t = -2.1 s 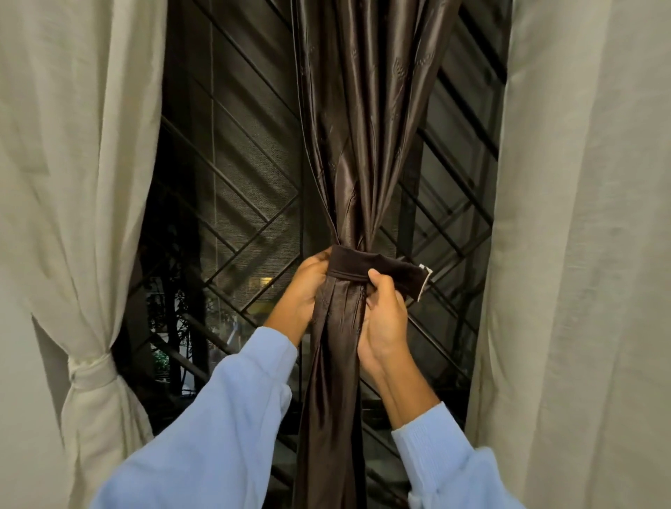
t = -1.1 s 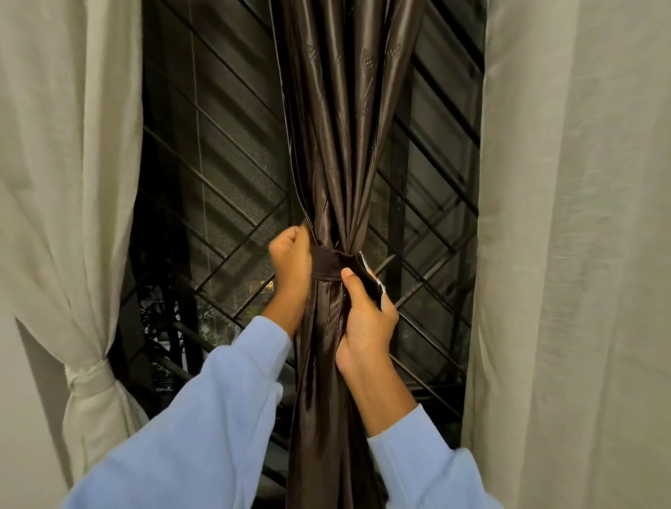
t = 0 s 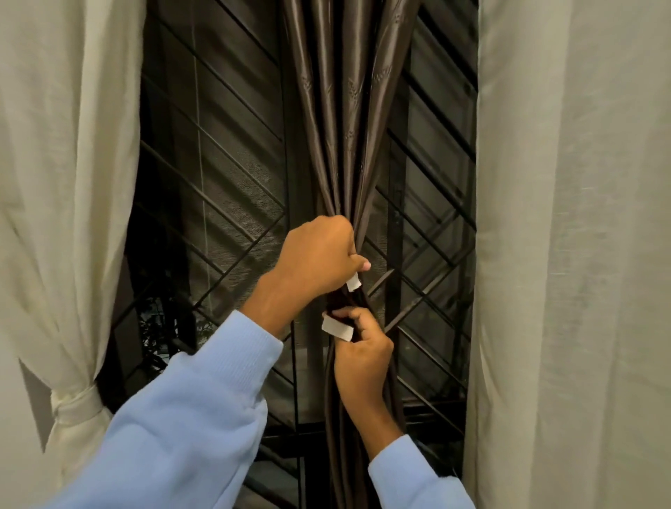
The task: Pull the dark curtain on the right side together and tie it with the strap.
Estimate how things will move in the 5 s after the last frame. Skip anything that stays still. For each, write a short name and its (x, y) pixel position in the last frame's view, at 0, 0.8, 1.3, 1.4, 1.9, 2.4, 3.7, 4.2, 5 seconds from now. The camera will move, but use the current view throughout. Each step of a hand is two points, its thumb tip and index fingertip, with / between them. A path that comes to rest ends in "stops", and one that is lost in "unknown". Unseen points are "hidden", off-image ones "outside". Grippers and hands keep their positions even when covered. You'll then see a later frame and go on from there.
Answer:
dark brown curtain: (346, 205) (348, 221) (344, 216) (341, 216) (337, 224) (345, 229) (351, 235) (352, 236) (349, 231)
dark brown tie strap: (346, 302) (344, 275) (343, 260) (342, 260) (334, 267) (342, 269) (345, 273) (346, 275) (344, 270)
left hand: (372, 254)/(351, 260) (349, 268)/(343, 267) (334, 255)/(338, 252) (331, 254)/(334, 251) (326, 258)/(327, 256) (335, 264)/(335, 268) (333, 270)/(335, 266) (334, 274)/(339, 273) (334, 265)/(332, 266)
right hand: (336, 322)/(335, 310) (351, 294)/(343, 289) (344, 240)/(346, 234) (340, 235)/(352, 221) (337, 258)/(335, 252) (349, 274)/(357, 281) (343, 291)/(339, 291) (351, 288)/(349, 291) (344, 289)/(348, 281)

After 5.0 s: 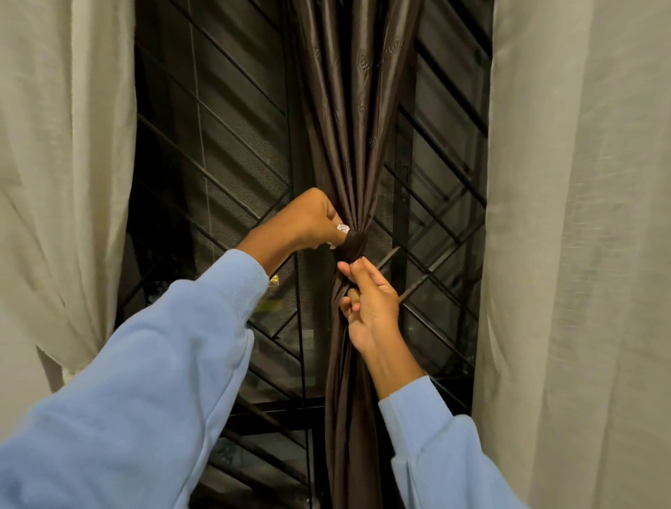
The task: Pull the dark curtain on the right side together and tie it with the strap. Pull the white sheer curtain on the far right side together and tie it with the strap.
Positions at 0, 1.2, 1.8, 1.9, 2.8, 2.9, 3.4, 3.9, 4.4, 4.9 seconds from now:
dark brown curtain: (356, 205) (380, 200) (381, 203) (379, 199) (370, 203) (368, 202) (359, 196) (353, 200) (345, 212) (351, 272)
dark brown tie strap: (351, 245) (376, 238) (384, 239) (381, 237) (365, 241) (363, 241) (355, 236) (349, 242) stops
left hand: (341, 240)/(339, 240) (362, 226)/(363, 224) (381, 236)/(368, 242) (376, 233)/(367, 238) (370, 233)/(360, 240) (363, 230)/(360, 239) (355, 210)/(351, 220) (348, 236)/(341, 222) (336, 288)/(332, 305) (357, 370)/(340, 343)
right hand: (351, 263)/(355, 256) (372, 255)/(375, 251) (381, 249)/(378, 255) (381, 249)/(379, 252) (370, 255)/(364, 253) (370, 256)/(362, 255) (359, 254)/(355, 258) (365, 272)/(375, 268) (344, 310)/(345, 304) (371, 368)/(374, 348)

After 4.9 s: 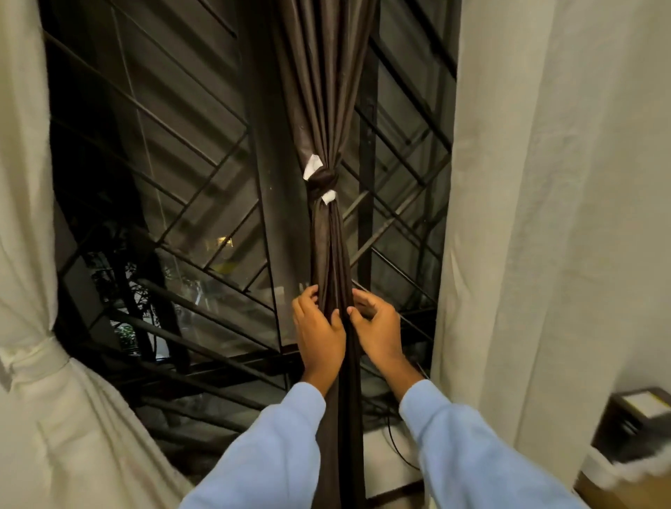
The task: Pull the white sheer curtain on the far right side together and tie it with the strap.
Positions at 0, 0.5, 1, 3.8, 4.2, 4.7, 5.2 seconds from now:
dark brown curtain: (328, 215) (348, 127) stops
white sheer curtain: (540, 231) (540, 231) (540, 231) (552, 229) (539, 272) (601, 162) (646, 103)
left hand: (337, 312)/(319, 289) (421, 353)/(422, 341) (472, 334)/(447, 309) (520, 257)/(500, 246) (474, 315)/(466, 308) (561, 294)/(537, 270) (617, 78)/(599, 65)
right hand: (350, 309)/(352, 290) (430, 357)/(424, 335) (489, 330)/(496, 308) (457, 287)/(447, 289) (506, 315)/(493, 304) (564, 191)/(609, 144) (589, 132)/(561, 146)

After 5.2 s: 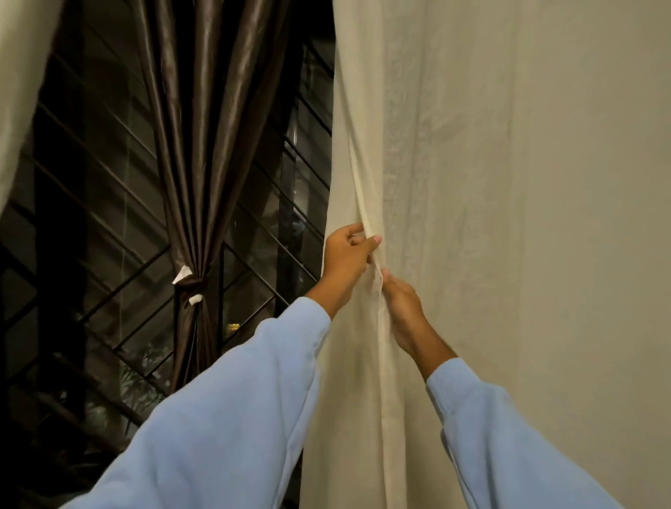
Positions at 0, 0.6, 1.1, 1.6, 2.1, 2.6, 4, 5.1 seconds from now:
white sheer curtain: (419, 252) (415, 253) (394, 266) (394, 283) (401, 291) (394, 305) (417, 323) (404, 320)
left hand: (377, 235)/(371, 224) (335, 265)/(340, 271) (316, 285)/(291, 274) (300, 305)/(298, 307) (301, 302)/(299, 305) (333, 353)/(330, 356) (366, 354)/(368, 366) (378, 346)/(374, 361)
right hand: (381, 268)/(366, 276) (360, 291)/(367, 281) (380, 298)/(387, 291) (370, 305)/(380, 295) (351, 340)/(354, 333) (336, 367)/(336, 368) (431, 353)/(435, 370) (371, 371)/(368, 375)

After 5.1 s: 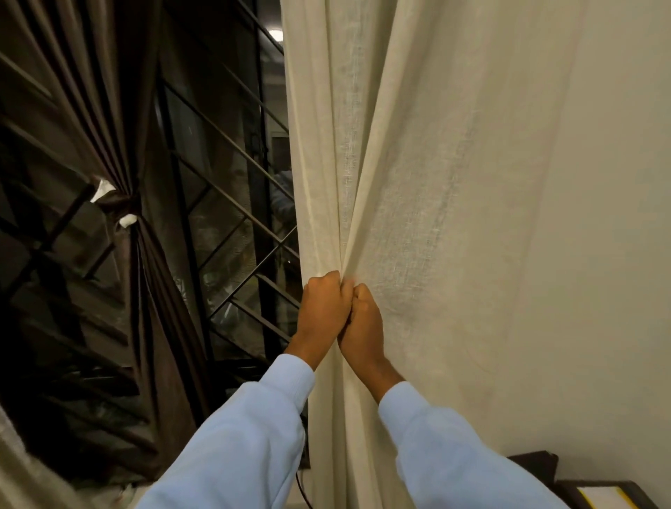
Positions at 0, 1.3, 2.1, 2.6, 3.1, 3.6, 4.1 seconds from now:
white sheer curtain: (383, 241) (366, 246) (359, 254) (357, 268) (362, 269) (364, 271) (352, 272)
left hand: (347, 273)/(344, 290) (344, 277)/(343, 290) (338, 291)/(336, 304) (343, 311)/(344, 326) (337, 323)/(341, 320) (342, 326)/(340, 322) (364, 330)/(362, 328)
right hand: (341, 300)/(336, 305) (358, 287)/(355, 283) (340, 322)/(334, 308) (352, 340)/(347, 327) (378, 329)/(384, 324) (402, 315)/(409, 317) (345, 318)/(346, 333)

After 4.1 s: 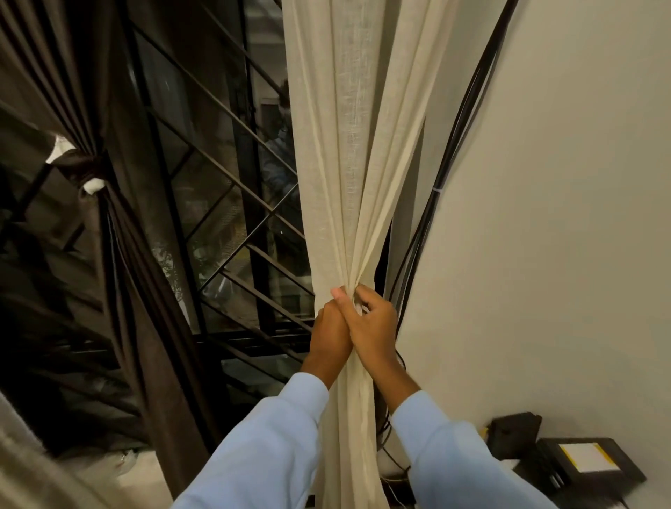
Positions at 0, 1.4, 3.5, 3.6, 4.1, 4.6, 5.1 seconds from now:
white sheer curtain: (348, 241) (359, 242) (359, 243) (358, 244) (367, 255) (368, 258) (368, 261)
white fabric tie strap: hidden (318, 335) (361, 302) (360, 300) (357, 309) (323, 297) (346, 315)
left hand: (360, 301)/(359, 299) (360, 278)/(352, 271) (360, 275)/(346, 269) (360, 272)/(341, 273) (367, 295)/(355, 301) (334, 306)/(329, 299) (346, 325)/(341, 331)
right hand: (341, 289)/(343, 304) (331, 315)/(333, 312) (357, 282)/(349, 289) (348, 286)/(340, 295) (347, 315)/(343, 295) (347, 312)/(371, 293) (351, 307)/(381, 302)

